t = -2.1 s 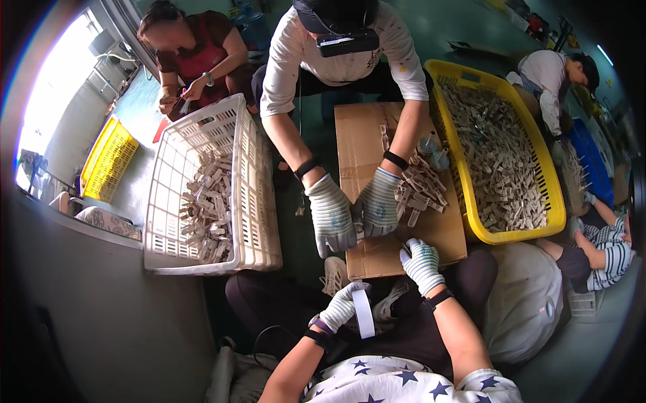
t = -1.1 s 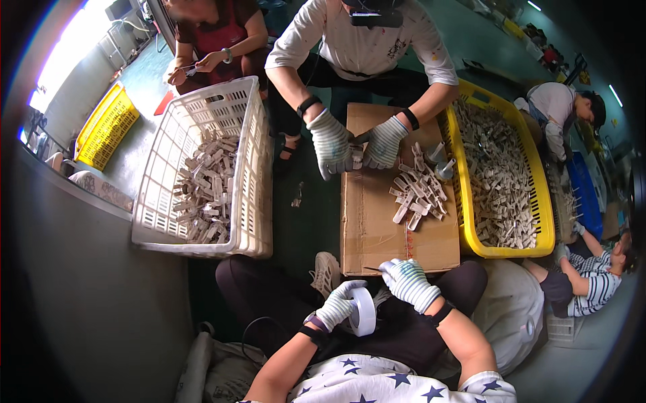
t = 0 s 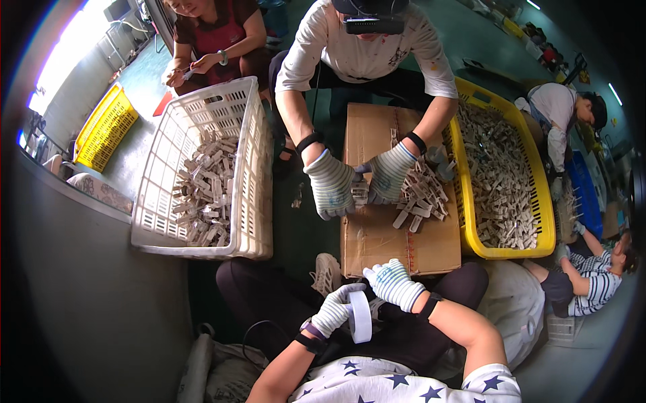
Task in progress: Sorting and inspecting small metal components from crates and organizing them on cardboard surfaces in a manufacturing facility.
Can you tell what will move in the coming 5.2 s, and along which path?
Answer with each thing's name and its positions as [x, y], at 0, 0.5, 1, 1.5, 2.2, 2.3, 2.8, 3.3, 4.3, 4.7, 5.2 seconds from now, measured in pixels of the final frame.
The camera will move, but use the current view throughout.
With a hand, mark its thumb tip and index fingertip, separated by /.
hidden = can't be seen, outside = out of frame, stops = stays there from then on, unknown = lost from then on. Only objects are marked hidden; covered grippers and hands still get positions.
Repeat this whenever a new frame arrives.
white tape roll: [359, 316] [353, 318] [355, 303] [383, 289] [372, 293] [358, 314] [373, 298] [384, 295] [386, 304] [389, 307] [363, 324]
left hand: [364, 307]/[364, 288] [351, 312]/[358, 293] [360, 296]/[360, 272] [369, 248]/[369, 231] [354, 185]/[333, 166] [341, 162]/[325, 147] [360, 141]/[331, 129] [364, 134]/[322, 124] [354, 136]/[312, 125] [353, 137]/[311, 125] [336, 170]/[306, 167]
right hand: [374, 280]/[372, 275] [374, 280]/[372, 275] [404, 271]/[408, 250] [380, 314]/[382, 276] [365, 332]/[378, 282] [356, 344]/[359, 297] [367, 337]/[370, 292] [376, 327]/[382, 280] [384, 339]/[379, 294] [392, 344]/[379, 299] [361, 343]/[350, 321]

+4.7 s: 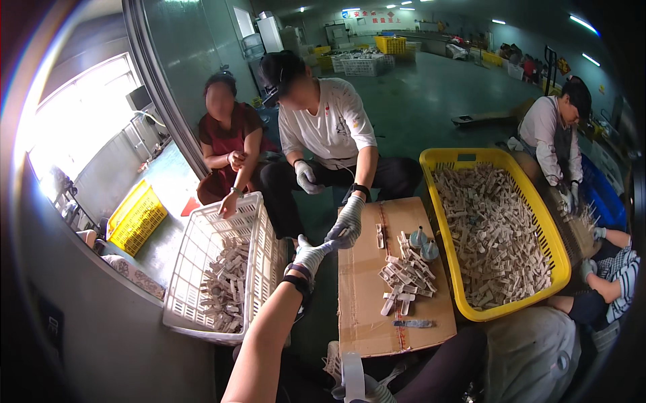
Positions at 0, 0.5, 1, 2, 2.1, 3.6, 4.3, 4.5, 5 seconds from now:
white tape roll: [353, 379] [343, 394] [352, 382] [349, 379] [362, 376] [350, 375] stops
left hand: [335, 243]/[304, 236] [322, 274]/[302, 272] [336, 337]/[344, 335] [342, 339]/[346, 338] [349, 335]/[352, 335] [336, 342]/[343, 343] [333, 341]/[342, 344] [336, 343]/[344, 348] [339, 343]/[347, 345]
right hand: outside/[348, 373] outside/[333, 392] [351, 377]/[345, 376] [382, 376]/[381, 382] [354, 387]/[355, 388] [346, 383]/[341, 380] [341, 385]/[338, 383] [345, 381]/[341, 384] [347, 380]/[346, 384]

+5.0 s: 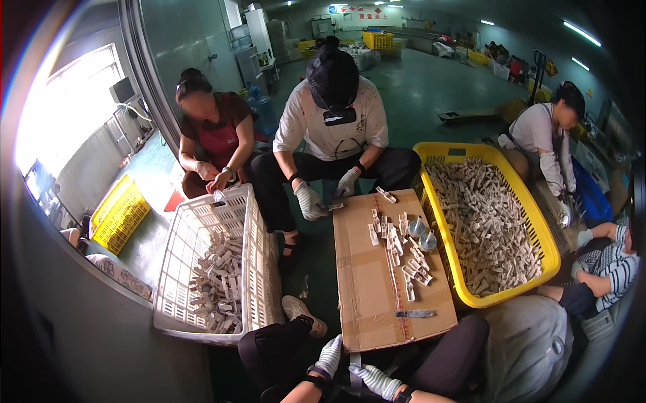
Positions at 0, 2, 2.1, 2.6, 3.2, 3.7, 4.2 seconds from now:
left hand: [341, 336]/[349, 338] [337, 336]/[348, 339] [339, 337]/[350, 339] [337, 337]/[348, 342] [335, 336]/[347, 342] [335, 338]/[345, 342] [324, 334]/[343, 339]
right hand: [355, 373]/[353, 378] [354, 370]/[350, 376] [354, 370]/[350, 376] [355, 369]/[350, 374] [355, 376]/[350, 372] [351, 376]/[347, 372] [352, 368]/[347, 363]

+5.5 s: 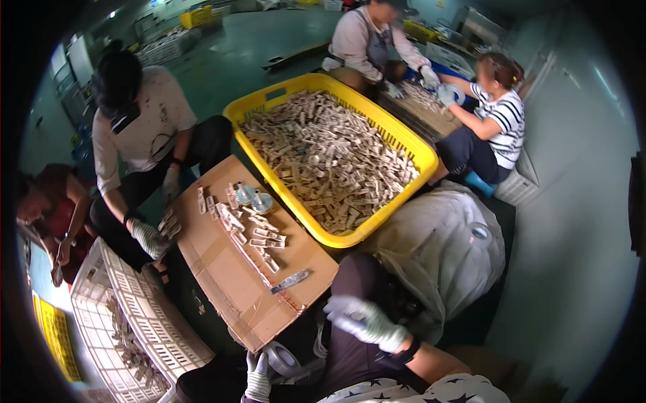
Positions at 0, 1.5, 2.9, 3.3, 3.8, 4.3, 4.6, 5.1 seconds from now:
round metal weight with stem: hidden hidden [294, 331] [263, 169] [239, 160] [224, 162] stops
round metal weight with stem: hidden hidden [268, 332] [239, 304] [234, 305] [219, 290] [221, 286] [250, 169]
left hand: [263, 357]/[257, 346] [250, 357]/[258, 356] [275, 343]/[255, 315] [243, 313]/[232, 293] [236, 312]/[231, 292] [219, 292]/[216, 282] [229, 295]/[220, 276] [218, 293]/[208, 280]
right hand: [344, 320]/[337, 306] [370, 309]/[373, 302] [303, 359]/[276, 341] [259, 177]/[261, 170] [238, 152]/[239, 148] [201, 229]/[197, 219] [211, 272]/[214, 267] [248, 162]/[250, 158]

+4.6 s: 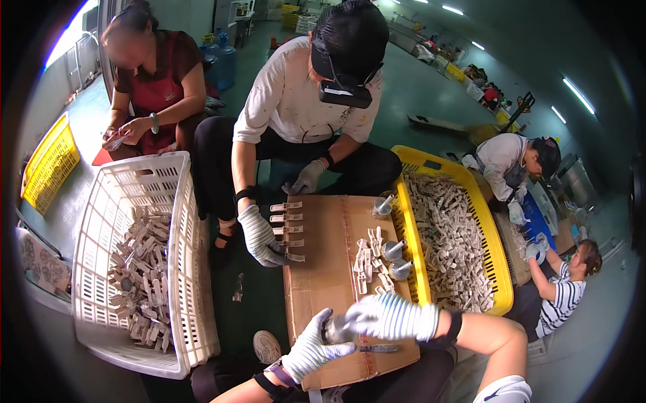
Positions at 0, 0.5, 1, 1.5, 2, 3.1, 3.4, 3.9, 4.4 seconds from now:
round metal weight with stem: [338, 329] [394, 227] [386, 220] stops
small pile of beige clips: [372, 262] [372, 262] [372, 262] [372, 262] [371, 276] [359, 234] stops
left hand: [352, 346]/[331, 314] [330, 333]/[314, 310] [331, 333]/[316, 310] [325, 334]/[313, 312] [322, 335]/[311, 312] [322, 334]/[312, 313] [305, 325]/[295, 304] [306, 381]/[301, 369] [298, 396]/[299, 383]
right hand: [358, 321]/[353, 314] [401, 222]/[401, 218] [400, 232]/[413, 218] [399, 255]/[407, 245] [380, 325]/[399, 283] [365, 251]/[375, 229] [338, 302]/[350, 282] outside/[315, 391] outside/[299, 399]

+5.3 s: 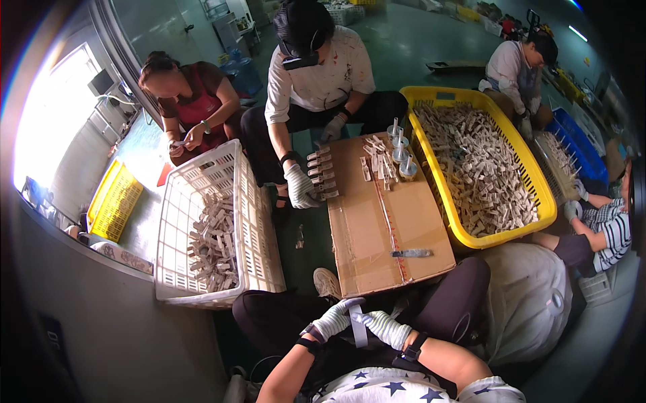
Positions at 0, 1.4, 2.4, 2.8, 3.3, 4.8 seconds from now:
white tape roll: [358, 326] [355, 325] [354, 314] [355, 325] stops
right hand: [355, 319]/[354, 326] [355, 325]/[352, 325] [383, 301]/[380, 304] [363, 326]/[361, 330] [356, 328]/[354, 334] [360, 335]/[357, 336]

